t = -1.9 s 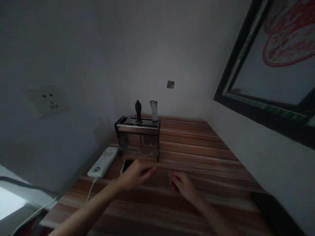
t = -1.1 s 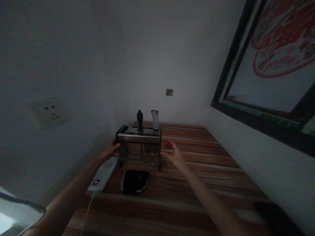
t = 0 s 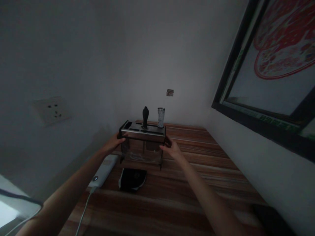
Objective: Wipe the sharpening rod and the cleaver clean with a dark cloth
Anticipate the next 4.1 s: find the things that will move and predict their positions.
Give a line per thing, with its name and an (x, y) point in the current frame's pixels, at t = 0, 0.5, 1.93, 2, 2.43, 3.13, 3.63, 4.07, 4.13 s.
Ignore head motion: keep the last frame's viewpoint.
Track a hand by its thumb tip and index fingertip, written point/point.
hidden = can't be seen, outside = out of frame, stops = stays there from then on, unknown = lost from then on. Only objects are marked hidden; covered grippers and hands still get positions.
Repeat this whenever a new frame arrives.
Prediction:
steel and clear knife block: (143, 143) (170, 147) (177, 152) (177, 152) (177, 153) stops
dark cloth with white trim: (132, 179) (132, 179) (132, 179) (132, 179) (132, 179) (132, 179) (130, 180) (130, 184) (130, 185)
black-handled sharpening rod: (145, 127) (171, 129) (179, 136) stops
left hand: (126, 139)/(128, 134) (153, 145)/(151, 134) (161, 151)/(158, 136) (161, 151)/(157, 136) (161, 152)/(158, 135) (131, 168)/(134, 166) (123, 175)/(127, 170) (127, 175)/(127, 173) (128, 176)/(128, 173)
right hand: (160, 147)/(162, 134) (188, 150)/(188, 140) (195, 157)/(195, 148) (195, 157)/(195, 148) (196, 158)/(196, 148) (149, 188)/(147, 183) (142, 176)/(140, 171) (142, 182)/(140, 177) (143, 183)/(142, 179)

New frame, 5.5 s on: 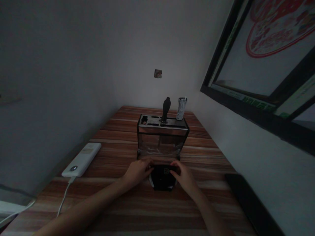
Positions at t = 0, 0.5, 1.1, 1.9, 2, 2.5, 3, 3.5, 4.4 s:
black-handled sharpening rod: (164, 119) (164, 119) (164, 119) (164, 119) (164, 119) (164, 119) (163, 118) (165, 107) (175, 70)
left hand: (152, 168)/(153, 166) (150, 165)/(151, 165) (166, 116)/(176, 114) (165, 115)/(170, 120) (164, 115)/(168, 122) (163, 116)/(162, 120) (164, 111)/(162, 114) (165, 91)/(163, 97) (160, 29)/(155, 29)

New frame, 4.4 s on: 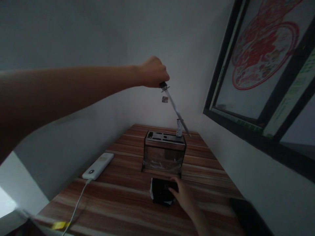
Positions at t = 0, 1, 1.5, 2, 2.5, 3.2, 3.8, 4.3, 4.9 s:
dark cloth with white trim: (163, 191) (166, 179) (171, 179) (171, 179) (169, 180) (170, 180) (183, 173) (204, 171) (186, 173)
black-handled sharpening rod: (172, 102) (170, 167) (175, 175) (171, 171) (174, 175) (178, 177) (177, 179) (180, 184) (176, 179)
left hand: (162, 82)/(159, 81) (166, 189)/(163, 194) (169, 200)/(166, 208) (168, 194)/(164, 203) (169, 199)/(168, 205) (169, 202)/(172, 204) (171, 199)/(167, 207) (172, 202)/(166, 210) (167, 195)/(165, 202)
right hand: (171, 188)/(170, 180) (172, 179)/(173, 176) (180, 178)/(182, 173) (188, 172)/(178, 175) (168, 191)/(171, 177) (167, 185)/(170, 177) (183, 174)/(185, 172) (205, 169)/(207, 167) (188, 171)/(190, 170)

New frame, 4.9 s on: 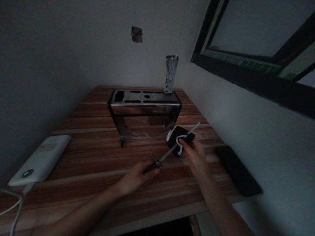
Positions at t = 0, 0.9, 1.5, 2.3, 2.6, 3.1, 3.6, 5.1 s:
dark cloth with white trim: (179, 140) (165, 150) (180, 142) (207, 134) (188, 138) (166, 151) (162, 154) (204, 136)
black-handled sharpening rod: (170, 151) (174, 145) (173, 151) (177, 157) (173, 154) (171, 147) (171, 148) (178, 157)
left hand: (160, 170)/(158, 175) (160, 169)/(160, 172) (161, 170)/(158, 176) (162, 176)/(159, 180) (162, 173)/(159, 178) (161, 170)/(163, 172) (159, 170)/(163, 170) (162, 176)/(159, 180)
right hand: (183, 138)/(184, 135) (161, 157)/(164, 148) (178, 144)/(179, 140) (212, 131)/(210, 130) (189, 137)/(190, 135) (163, 156)/(165, 150) (158, 160)/(161, 152) (207, 133)/(208, 130)

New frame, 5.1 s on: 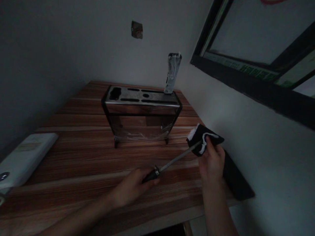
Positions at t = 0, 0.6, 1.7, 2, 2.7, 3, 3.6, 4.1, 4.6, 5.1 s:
dark cloth with white trim: (203, 139) (200, 138) (161, 156) (160, 156) (169, 150) (181, 143) (210, 138) (192, 139) (167, 150) (160, 156)
black-handled sharpening rod: (175, 160) (174, 160) (169, 150) (169, 149) (170, 152) (172, 154) (177, 161) (171, 159) (168, 153) (168, 149)
left hand: (158, 180)/(155, 184) (158, 180)/(154, 185) (156, 175)/(158, 175) (155, 175)/(159, 173) (157, 174)/(153, 180) (158, 175)/(153, 182) (158, 181)/(154, 186) (158, 179)/(153, 184) (157, 174)/(154, 180) (155, 174)/(159, 173)
right hand: (206, 137)/(207, 133) (202, 136)/(203, 134) (156, 163)/(160, 152) (155, 164)/(160, 153) (167, 153)/(169, 147) (180, 144)/(183, 139) (213, 136)/(214, 133) (193, 138)/(195, 136) (164, 153)/(167, 147) (155, 163)/(158, 151)

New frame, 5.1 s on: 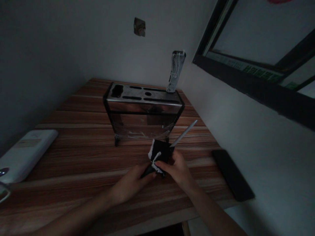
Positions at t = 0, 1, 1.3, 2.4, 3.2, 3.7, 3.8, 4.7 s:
dark cloth with white trim: (160, 155) (176, 145) (191, 140) (189, 141) (161, 155) (161, 154) (162, 154) (195, 140)
black-handled sharpening rod: (169, 149) (170, 153) (173, 156) (171, 158) (169, 149) (169, 149) (170, 149) (174, 157)
left hand: (156, 174)/(159, 173) (158, 173)/(154, 180) (158, 176)/(154, 181) (158, 178)/(153, 183) (156, 173)/(159, 173) (156, 174)/(159, 173) (157, 174)/(159, 173) (158, 177)/(154, 182)
right hand: (156, 163)/(159, 150) (175, 147)/(176, 141) (192, 139)/(194, 135) (191, 140)/(193, 137) (157, 161)/(160, 152) (157, 161)/(160, 150) (158, 160)/(162, 151) (196, 139)/(197, 134)

